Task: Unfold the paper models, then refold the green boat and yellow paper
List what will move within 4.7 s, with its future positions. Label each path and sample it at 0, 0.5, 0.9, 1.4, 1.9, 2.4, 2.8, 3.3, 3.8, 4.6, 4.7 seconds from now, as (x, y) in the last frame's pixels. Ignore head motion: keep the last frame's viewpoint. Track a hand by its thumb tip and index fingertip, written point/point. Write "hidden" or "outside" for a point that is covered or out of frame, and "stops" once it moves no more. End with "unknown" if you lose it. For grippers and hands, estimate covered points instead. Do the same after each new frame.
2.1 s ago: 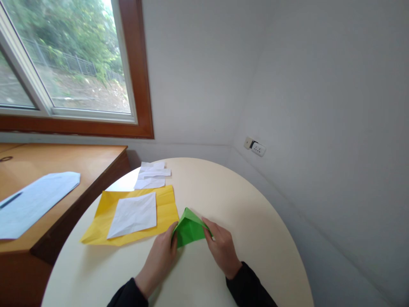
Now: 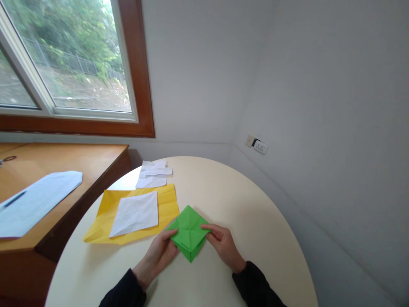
green origami paper boat: (190, 233) (191, 231) (192, 233) (191, 232) (191, 232) (191, 231) (190, 230) (188, 234) (191, 229) (186, 221) (183, 223)
left hand: (179, 230)/(180, 215) (184, 232)/(184, 229) (181, 226)/(183, 233) (180, 225)/(185, 222) (179, 227)/(181, 225) (185, 235)/(184, 222) (183, 231)/(184, 225) (182, 230)/(183, 230) (175, 228)/(177, 227) (185, 227)/(189, 230) (185, 227)/(190, 227)
right hand: (204, 234)/(199, 227) (206, 227)/(201, 226) (207, 225)/(203, 234) (207, 225)/(201, 224) (208, 226)/(202, 223) (207, 231)/(202, 220) (205, 231)/(201, 223) (206, 229)/(203, 227) (210, 227)/(207, 224) (207, 231)/(201, 227) (204, 235)/(197, 232)

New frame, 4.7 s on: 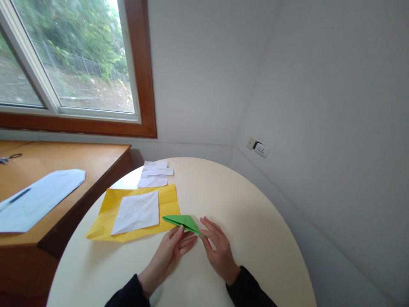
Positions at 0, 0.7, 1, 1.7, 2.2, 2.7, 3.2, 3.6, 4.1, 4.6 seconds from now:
green origami paper boat: (184, 223) (181, 225) (181, 224) (183, 230) (191, 239) (191, 243) (192, 241) (195, 241) (195, 233) (193, 231)
left hand: (186, 227)/(190, 227) (184, 227)/(181, 221) (184, 228)/(181, 219) (192, 236)/(186, 225) (190, 246)/(185, 219) (176, 251)/(189, 222) (177, 247)/(193, 227) (191, 246)/(197, 230) (191, 241)/(193, 224) (184, 236)/(188, 232)
right hand: (204, 235)/(197, 232) (197, 244)/(193, 241) (196, 243)/(193, 242) (194, 244)/(192, 232) (198, 239)/(193, 225) (201, 240)/(191, 226) (204, 239)/(193, 231) (205, 237)/(197, 234) (206, 234)/(198, 225) (201, 234)/(200, 229)

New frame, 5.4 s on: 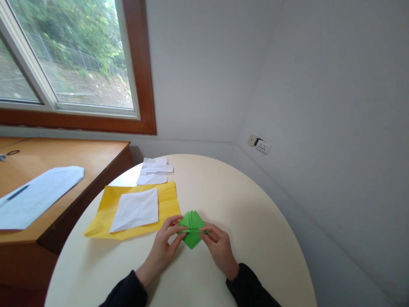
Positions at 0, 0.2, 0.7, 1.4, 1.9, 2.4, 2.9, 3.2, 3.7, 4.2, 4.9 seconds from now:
green origami paper boat: (192, 229) (191, 229) (193, 225) (192, 232) (191, 233) (193, 233) (191, 227) (190, 226) (186, 226) (181, 230) (186, 241)
left hand: (183, 232)/(188, 231) (183, 232)/(187, 228) (184, 230)/(185, 222) (182, 227)/(173, 230) (190, 238)/(188, 228) (189, 242)/(189, 222) (173, 223)/(179, 211) (171, 223)/(177, 211) (170, 219)/(173, 217) (171, 222)/(166, 210) (177, 230)/(176, 212)
right hand: (200, 234)/(200, 233) (199, 234)/(199, 231) (199, 233)/(199, 225) (203, 236)/(203, 236) (194, 241)/(201, 230) (199, 236)/(199, 226) (209, 227)/(206, 210) (209, 226)/(206, 208) (205, 227)/(201, 213) (195, 234)/(193, 216) (190, 226)/(188, 212)

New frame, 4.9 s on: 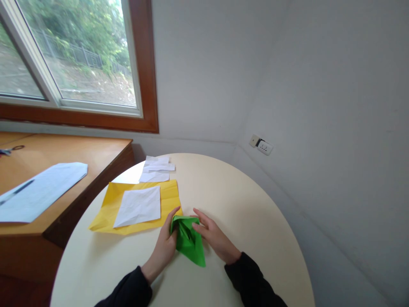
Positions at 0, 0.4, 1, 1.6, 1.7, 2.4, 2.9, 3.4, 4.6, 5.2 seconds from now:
green origami paper boat: (189, 238) (187, 234) (173, 220) (169, 218) (168, 220) (170, 229) (169, 228) (166, 226) (172, 221) (175, 222)
left hand: (180, 227)/(178, 209) (183, 224)/(181, 212) (180, 221)/(180, 219) (176, 216)/(178, 210) (174, 213)/(175, 210) (167, 207)/(169, 205) (163, 207)/(165, 203) (157, 204)/(160, 200) (174, 214)/(174, 219) (173, 213)/(173, 216)
right hand: (193, 223)/(190, 210) (186, 219)/(185, 228) (182, 226)/(177, 213) (171, 241)/(173, 216) (169, 243)/(168, 218) (173, 231)/(173, 234) (179, 226)/(174, 233) (175, 231)/(175, 234) (179, 228)/(179, 230) (179, 227)/(179, 230)

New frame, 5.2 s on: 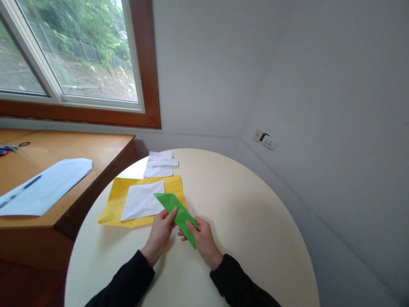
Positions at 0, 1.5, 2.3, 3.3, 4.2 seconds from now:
green origami paper boat: (180, 216) (179, 205) (177, 231) (176, 230) (171, 233)
left hand: (178, 207)/(178, 210) (180, 207)/(178, 213) (182, 217)/(172, 228) (175, 220)/(172, 229) (141, 220)/(127, 235)
right hand: (185, 221)/(184, 224) (183, 223)/(184, 221) (212, 217)/(209, 217) (215, 218)/(211, 217) (211, 211)/(209, 214)

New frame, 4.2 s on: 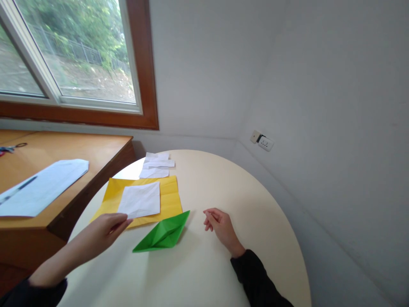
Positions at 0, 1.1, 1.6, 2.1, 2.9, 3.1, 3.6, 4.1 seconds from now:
green origami paper boat: (164, 234) (224, 182) (244, 179) stops
white square paper: (139, 200) (139, 200) (139, 200) (139, 200) (139, 200) (139, 200) (138, 202) (133, 205)
left hand: (134, 220)/(119, 236) (123, 247)/(122, 249) unknown
right hand: (204, 211)/(203, 215) (244, 182)/(242, 184) (258, 187)/(255, 188) (292, 155)/(291, 150) unknown

